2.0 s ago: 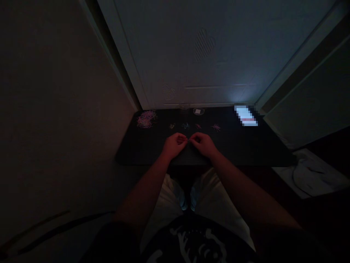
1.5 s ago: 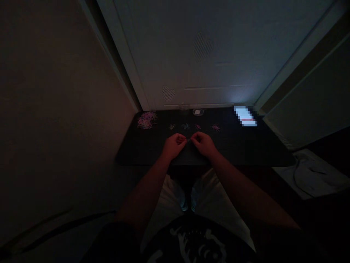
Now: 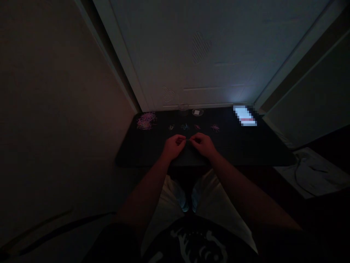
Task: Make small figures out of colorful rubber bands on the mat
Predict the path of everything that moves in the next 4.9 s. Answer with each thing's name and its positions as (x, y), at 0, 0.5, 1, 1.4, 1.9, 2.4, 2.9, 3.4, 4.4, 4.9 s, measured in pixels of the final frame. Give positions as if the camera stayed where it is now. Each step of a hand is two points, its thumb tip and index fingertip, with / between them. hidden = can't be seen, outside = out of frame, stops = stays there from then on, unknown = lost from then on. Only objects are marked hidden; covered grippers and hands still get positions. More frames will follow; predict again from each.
small blue band: (187, 140) (187, 141) (188, 140) (188, 140) (188, 140) (190, 141) (189, 142) (186, 138) (184, 128) (185, 127)
left hand: (186, 141)/(186, 139) (186, 143)/(186, 142) (186, 142)/(185, 142) (187, 143)/(186, 141) (187, 143)/(186, 141) (188, 144)/(187, 142) (187, 143)/(186, 143) (184, 141)/(184, 141) (183, 128)/(184, 128) (191, 148)/(192, 145)
right hand: (191, 141)/(190, 142) (190, 142)/(189, 141) (192, 140)/(190, 141) (191, 141)/(190, 140) (192, 141)/(191, 141) (192, 141)/(191, 141) (192, 141)/(191, 141) (199, 138)/(197, 137) (199, 146)/(196, 144) (199, 146)/(196, 144)

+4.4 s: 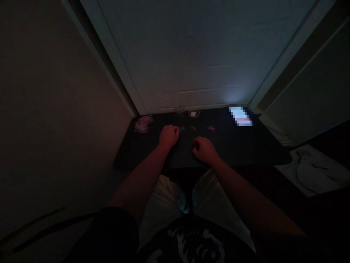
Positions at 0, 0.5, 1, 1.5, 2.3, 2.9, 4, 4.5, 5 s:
left hand: (180, 130)/(180, 130) (187, 150)/(189, 147) (186, 146)/(186, 147) (185, 145)/(185, 146) (184, 143)/(186, 143) (185, 146)/(186, 145) stops

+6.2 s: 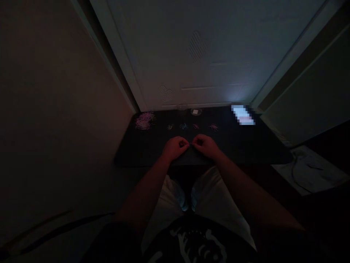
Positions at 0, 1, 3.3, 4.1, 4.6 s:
small purple band: (191, 144) (215, 126) hidden (214, 126) (214, 126)
small red band: hidden hidden hidden (185, 132) (189, 140)
left hand: (188, 146)/(188, 145) (187, 145)/(187, 144) (153, 123)/(153, 124) (185, 137)/(186, 132) (188, 139)/(186, 138)
right hand: (194, 145)/(193, 145) (216, 128)/(216, 129) (214, 123)/(216, 124) (190, 144)/(189, 143) (190, 145)/(190, 145)

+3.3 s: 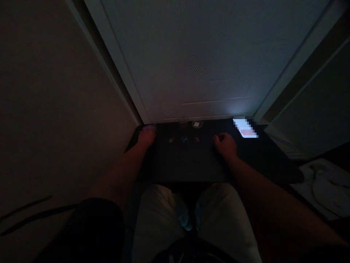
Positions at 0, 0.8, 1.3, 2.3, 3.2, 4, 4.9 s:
small red band: hidden (185, 147) (189, 155) (190, 155) (191, 156) (197, 159) (194, 157)
left hand: (155, 136)/(155, 137) (185, 151)/(186, 147) (188, 154)/(187, 152) (188, 156)/(189, 155) (189, 157)/(190, 157) (194, 162)/(195, 162) (192, 160)/(192, 158)
right hand: (215, 137)/(218, 137) (191, 158)/(190, 158) (190, 160)/(190, 160) (192, 158)/(192, 158) (193, 158)/(192, 158) (200, 153)/(201, 155) (195, 157)/(196, 158)

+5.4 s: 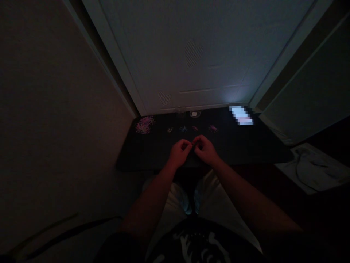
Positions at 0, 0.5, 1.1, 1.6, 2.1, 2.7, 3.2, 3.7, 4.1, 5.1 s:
small red band: (192, 143) (191, 143) (192, 144) (190, 143) (190, 143) (189, 144) (194, 137) (195, 128) stops
left hand: (192, 146)/(191, 146) (188, 143)/(190, 144) (192, 146)/(191, 144) (189, 144)/(189, 144) (189, 143)/(189, 144) (184, 141)/(185, 143) (187, 142)/(189, 143) (187, 142)/(189, 144) (187, 142)/(189, 144) (150, 135)/(146, 131)
right hand: (195, 148)/(193, 143) (193, 146)/(192, 145) (192, 146)/(191, 146) (193, 145)/(191, 146) (191, 147)/(191, 145) (192, 146)/(191, 147) (196, 138)/(196, 140) (195, 129)/(197, 131) (201, 127)/(199, 129) (198, 139)/(203, 146)

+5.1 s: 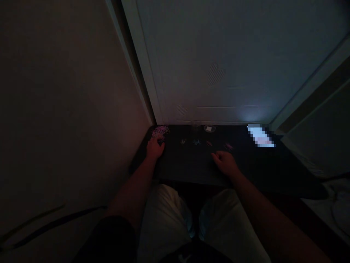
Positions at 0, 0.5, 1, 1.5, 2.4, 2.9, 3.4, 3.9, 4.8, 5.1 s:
small pink band: hidden hidden hidden (155, 136) (157, 137) (157, 137) (161, 144) (161, 142) (178, 152) (198, 159)
left hand: (164, 143)/(160, 139) (157, 142)/(153, 134) (157, 138)/(157, 138) (155, 137)/(155, 135) (157, 136)/(156, 136) (157, 137)/(157, 136) (161, 146)/(161, 141) (160, 143)/(161, 143) (176, 153)/(177, 152) (196, 159)/(198, 159)

